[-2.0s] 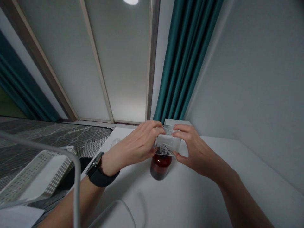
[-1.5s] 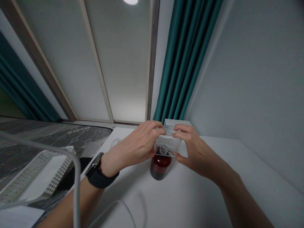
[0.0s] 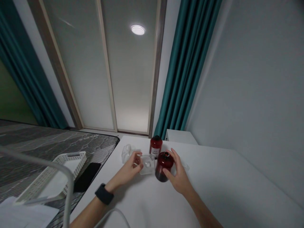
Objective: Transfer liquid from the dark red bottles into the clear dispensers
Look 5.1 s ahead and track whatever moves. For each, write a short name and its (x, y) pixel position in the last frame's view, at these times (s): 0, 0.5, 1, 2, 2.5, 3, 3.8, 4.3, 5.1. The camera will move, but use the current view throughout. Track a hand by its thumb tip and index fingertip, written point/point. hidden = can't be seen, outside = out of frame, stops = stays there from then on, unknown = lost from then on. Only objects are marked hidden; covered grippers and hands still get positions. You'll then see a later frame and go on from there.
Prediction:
clear square dispenser bottle: (147, 165) (149, 169) (150, 170) (148, 174) (154, 181) (154, 181) (156, 181) (155, 180) (158, 182)
dark red bottle: (164, 167) (164, 164) (163, 160) stops
white dispenser pump: (186, 167) (186, 167) (186, 167) (186, 167) (185, 165) (184, 164) (186, 164) (179, 173) (168, 177)
left hand: (142, 162)/(142, 155) (145, 167)/(145, 161) (145, 168)/(145, 167) (146, 181)/(149, 166) (148, 190)/(152, 171) (148, 188)/(152, 173) (150, 189)/(153, 173) (151, 188)/(153, 171) (156, 195)/(158, 172)
right hand: (165, 168)/(171, 149) (163, 164)/(171, 146) (162, 159)/(171, 144) (175, 161)/(171, 156) (185, 166)/(184, 161) (183, 166)/(183, 162) (184, 164)/(185, 161) (179, 172)/(176, 171) (168, 180)/(169, 165)

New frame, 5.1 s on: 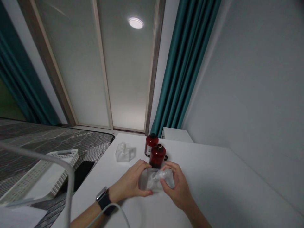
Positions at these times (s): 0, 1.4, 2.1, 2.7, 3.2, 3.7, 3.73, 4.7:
white dispenser pump: (163, 175) (155, 173) stops
left hand: (151, 193)/(153, 170) (148, 192)/(149, 173) (149, 187)/(150, 167) stops
right hand: (163, 178)/(165, 163) (155, 179)/(153, 158) (154, 178)/(156, 160) (157, 177)/(159, 159) (158, 177)/(159, 159) (158, 179)/(158, 160) stops

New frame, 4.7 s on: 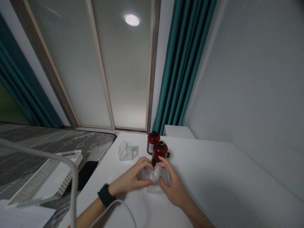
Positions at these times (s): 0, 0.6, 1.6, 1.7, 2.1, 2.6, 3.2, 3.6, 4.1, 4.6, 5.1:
clear square dispenser bottle: (154, 181) (154, 181) (151, 178) (152, 178) (154, 178) (155, 179) (152, 180) (132, 173) (123, 162) (125, 161) (127, 160)
white dispenser pump: (157, 171) (157, 172) (156, 171) (156, 171) (157, 170) (157, 170) (155, 171) (136, 164) (125, 154) stops
left hand: (153, 183)/(154, 172) (152, 182)/(152, 170) (151, 189)/(152, 170) (151, 190)/(152, 170) (153, 189)/(151, 171) (146, 174)/(147, 165) (121, 153)/(119, 154) (120, 155)/(122, 152) (117, 153)/(122, 151) (122, 167)/(125, 152) (121, 161)/(122, 147)
right hand: (160, 176)/(159, 158) (159, 177)/(157, 159) (158, 176)/(158, 159) (158, 176)/(158, 159) (159, 175)/(159, 159) (155, 185)/(155, 161) (154, 185)/(154, 162) (135, 179)/(138, 153) (124, 167)/(129, 145) (128, 168)/(132, 147) (150, 173)/(144, 168)

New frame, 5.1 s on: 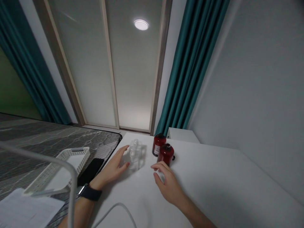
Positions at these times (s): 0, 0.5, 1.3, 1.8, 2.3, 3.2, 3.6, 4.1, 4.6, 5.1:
dark red bottle: (165, 155) (165, 155) (165, 155) (165, 155) (164, 159) (163, 167) (164, 167) (165, 165) stops
small black bottle cap: (173, 158) (173, 158) (173, 156) (177, 156) (181, 156) (177, 158) (178, 156) (176, 151) (169, 154) (169, 154)
left hand: (128, 160)/(130, 147) (149, 163)/(155, 156) (159, 166)/(163, 152) (159, 166)/(162, 151) (159, 165)/(161, 150) (162, 166)/(161, 152) (161, 163)/(163, 154) stops
right hand: (156, 173)/(151, 169) (176, 164)/(174, 162) (174, 158)/(171, 152) (176, 154)/(174, 154) (183, 153)/(176, 153) (178, 157)/(175, 156) (181, 152)/(179, 155) (178, 151)/(178, 151) (172, 155)/(168, 152) (171, 157)/(170, 154)

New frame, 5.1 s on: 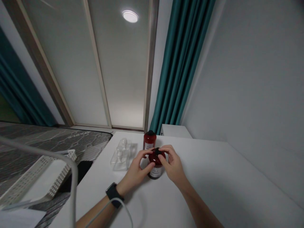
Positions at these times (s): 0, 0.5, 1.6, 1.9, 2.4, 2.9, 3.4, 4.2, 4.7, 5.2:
left hand: (152, 163)/(153, 153) (153, 163)/(153, 153) (152, 162)/(153, 152) (152, 162)/(153, 152) (153, 163)/(153, 152) (152, 163)/(153, 152) (152, 162)/(154, 153) (160, 153)/(157, 151) stops
right hand: (160, 155)/(158, 151) (161, 156)/(160, 153) (160, 156)/(161, 145) (160, 156)/(161, 145) (164, 154)/(163, 144) (165, 156)/(165, 143) (162, 157)/(162, 145) (158, 164)/(161, 144) stops

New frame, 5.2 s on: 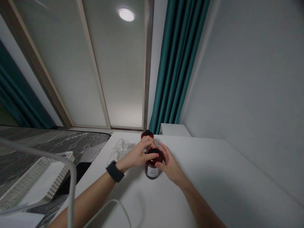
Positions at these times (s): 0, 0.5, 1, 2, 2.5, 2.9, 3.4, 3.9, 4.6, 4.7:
dark red bottle: (153, 165) (153, 164) (153, 165) (157, 161) (159, 156) (159, 146) (159, 143) stops
small black bottle cap: (155, 151) (155, 151) (154, 151) (159, 150) (161, 145) (161, 135) stops
left hand: (158, 154)/(154, 152) (158, 153)/(153, 152) (158, 154)/(156, 152) (147, 162)/(151, 154) (148, 162)/(153, 154) (149, 163)/(152, 153) (150, 164)/(154, 155) (145, 163)/(150, 163) (112, 151)/(115, 138) (106, 144)/(115, 139)
right hand: (154, 163)/(158, 143) (154, 163)/(158, 143) (154, 163)/(159, 142) (159, 157)/(159, 146) (161, 153)/(162, 141) (161, 143)/(161, 133) (162, 140)/(162, 130) (163, 149)/(163, 143) (145, 163)/(142, 159) (141, 167)/(136, 160)

